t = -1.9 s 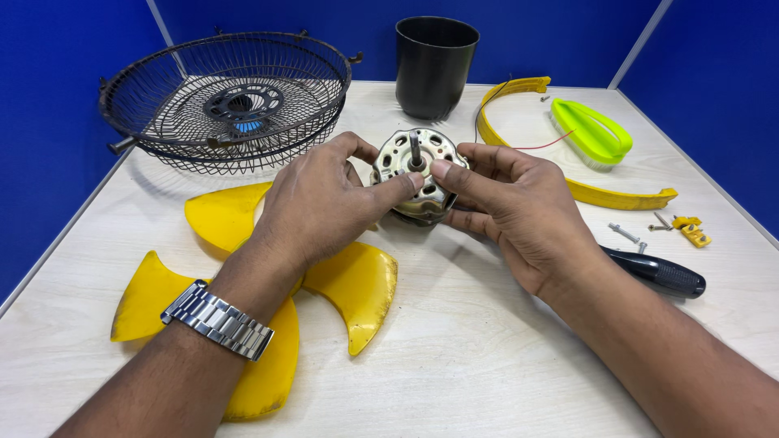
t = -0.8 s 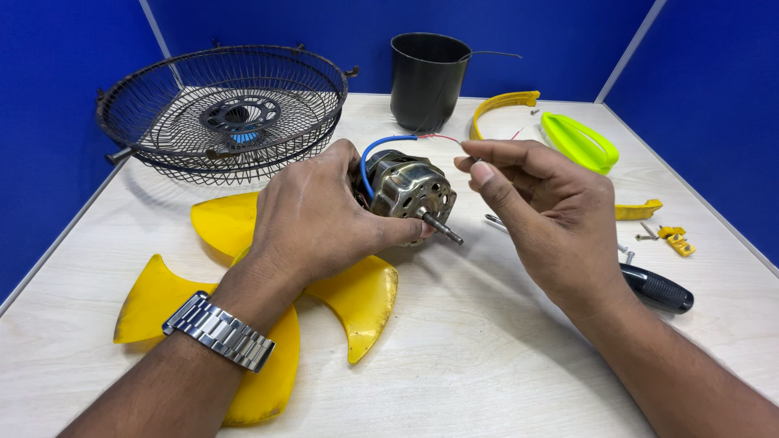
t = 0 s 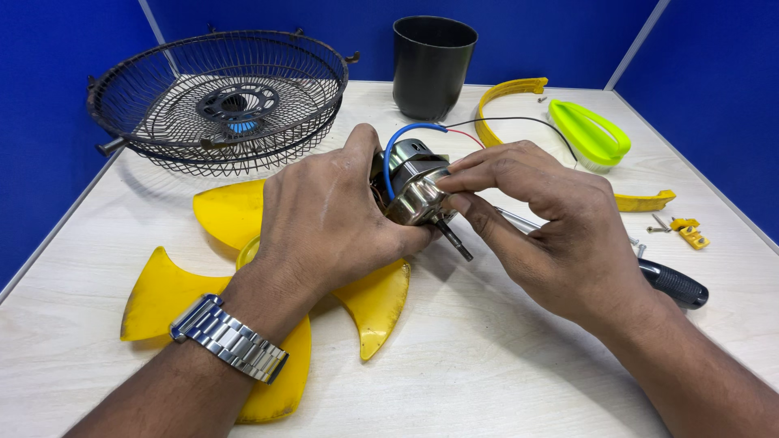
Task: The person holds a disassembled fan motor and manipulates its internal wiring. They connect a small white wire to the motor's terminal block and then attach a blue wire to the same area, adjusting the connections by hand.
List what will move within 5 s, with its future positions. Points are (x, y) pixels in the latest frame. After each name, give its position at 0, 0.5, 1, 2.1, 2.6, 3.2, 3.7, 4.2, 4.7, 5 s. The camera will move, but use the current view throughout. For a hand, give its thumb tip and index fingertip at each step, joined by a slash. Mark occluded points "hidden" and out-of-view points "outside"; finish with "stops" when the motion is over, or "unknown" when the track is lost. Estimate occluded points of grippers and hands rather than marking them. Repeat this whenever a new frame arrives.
metal fan motor with wires: (415, 184) (415, 186) (425, 192) (440, 211) (446, 229) (445, 230) (439, 226) (438, 229) (450, 239) (448, 237)
left hand: (429, 231)/(369, 182) (424, 234)/(371, 182) (427, 239)/(383, 184) (426, 266)/(409, 184) (406, 210)/(441, 187) (363, 142)/(358, 140) (265, 107)/(230, 81) (190, 94)/(166, 20) (395, 130)/(392, 116) (332, 74)/(338, 102)
right hand: (457, 213)/(448, 189) (456, 213)/(445, 191) (441, 213)/(447, 179) (449, 218)/(460, 189) (453, 231)/(470, 202) (442, 226)/(454, 201) (444, 221)/(454, 201) (441, 221)/(449, 192) (433, 223)/(441, 193) (422, 209)/(440, 198)

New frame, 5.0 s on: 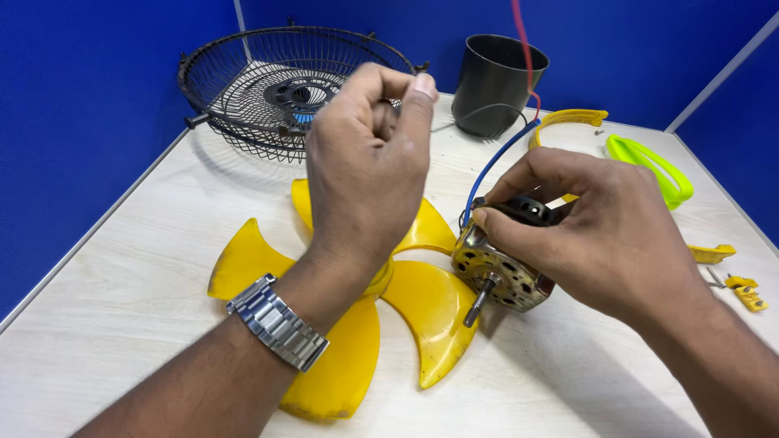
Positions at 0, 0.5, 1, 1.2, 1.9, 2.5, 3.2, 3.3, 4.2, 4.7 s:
metal fan motor with wires: (509, 253) (500, 259) (494, 246) (493, 247) (492, 244) (504, 241) (496, 241) (495, 239) (511, 239) (509, 241)
small metal nut: hidden hidden (357, 267) (352, 268) hidden hidden hidden hidden hidden (478, 197)
left hand: (429, 81)/(426, 108) (306, 19)/(353, 45) (314, 180)/(343, 147) (278, 209)/(333, 189) (370, 168)/(389, 182) (389, 167)/(409, 135) (457, 142)/(434, 107) (456, 142)/(429, 102) (480, 208)/(475, 170) (478, 210)/(479, 191)
right hand: (486, 222)/(504, 214) (471, 233)/(485, 213) (476, 240)/(475, 216) (479, 240)/(469, 211) (476, 244)/(468, 215) (486, 237)/(482, 219) (490, 257)/(487, 221) (493, 257)/(493, 221) (503, 257)/(497, 222) (501, 255)/(496, 223)

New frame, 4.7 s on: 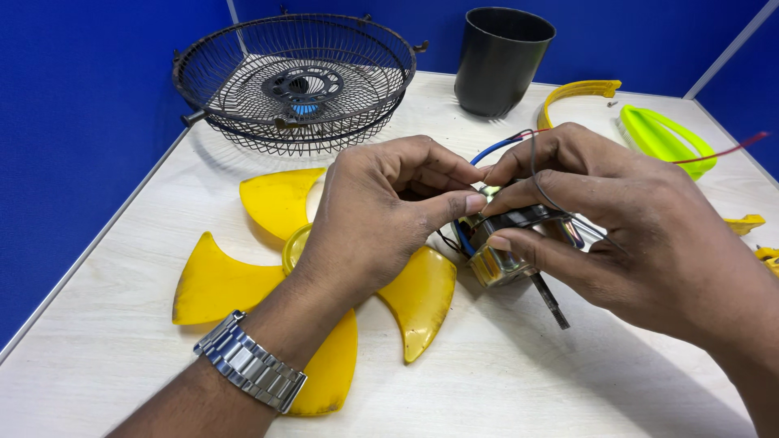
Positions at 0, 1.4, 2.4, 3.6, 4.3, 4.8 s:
yellow five-blade fan propeller: (314, 258) (314, 258) (241, 260) (242, 259) (245, 256) (246, 251)
small metal nut: (478, 187) (418, 229) hidden hidden hidden hidden
left hand: (478, 201)/(479, 181) (403, 246)/(390, 209) (427, 243)/(397, 214) (498, 193)/(482, 197) (484, 193)/(469, 193) (489, 192)/(474, 194)
right hand: (503, 249)/(497, 215) (511, 235)/(499, 210) (513, 245)/(503, 218) (508, 249)/(498, 204) stops

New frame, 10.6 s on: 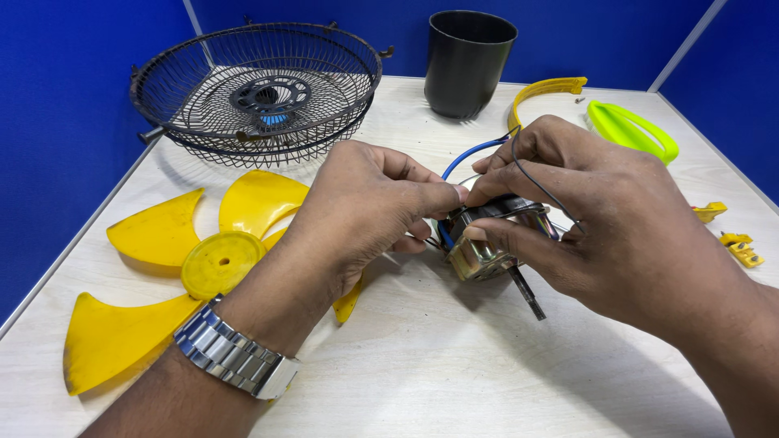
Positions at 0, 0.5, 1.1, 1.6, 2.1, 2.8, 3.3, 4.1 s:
right hand: (484, 242)/(478, 194) (483, 243)/(473, 190) (470, 232)/(467, 184) (471, 231)/(469, 184) (478, 233)/(476, 185) (486, 228)/(479, 189) stops

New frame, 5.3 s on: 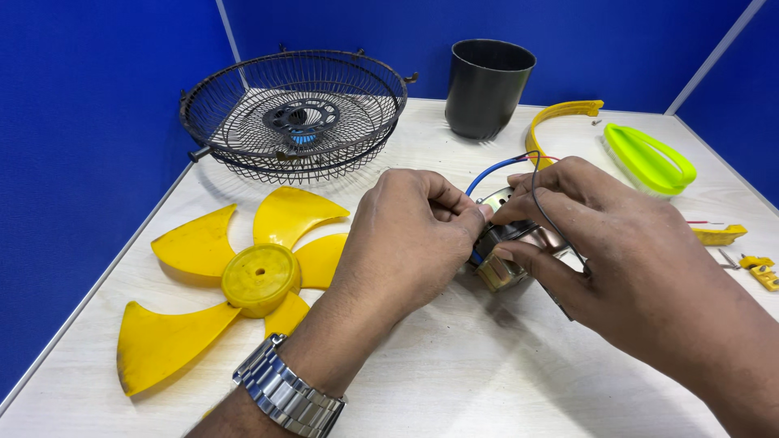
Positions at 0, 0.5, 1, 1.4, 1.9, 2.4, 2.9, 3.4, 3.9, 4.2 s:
metal fan motor with wires: (508, 238) (518, 232) (523, 237) (531, 230) (531, 230) (532, 231) (533, 227) (534, 228) (537, 227) (541, 225)
yellow five-blade fan propeller: (260, 279) (260, 279) (260, 279) (260, 279) (260, 279) (260, 279) (250, 282) stops
left hand: (480, 211)/(466, 229) (483, 213)/(469, 226) (488, 219)/(474, 229) (497, 198)/(491, 214) (499, 199)/(488, 212) (481, 202)/(469, 196) (483, 206)/(482, 202) (482, 206)/(483, 201) (500, 203)/(493, 207) (501, 200)/(496, 202)
right hand: (515, 260)/(526, 218) (497, 250)/(497, 180) (496, 274)/(512, 195) (503, 259)/(528, 188) (501, 262)/(530, 190) (503, 258)/(530, 188) (503, 256)/(534, 186) (504, 258)/(532, 184) (508, 257)/(534, 186) (508, 252)/(537, 186)

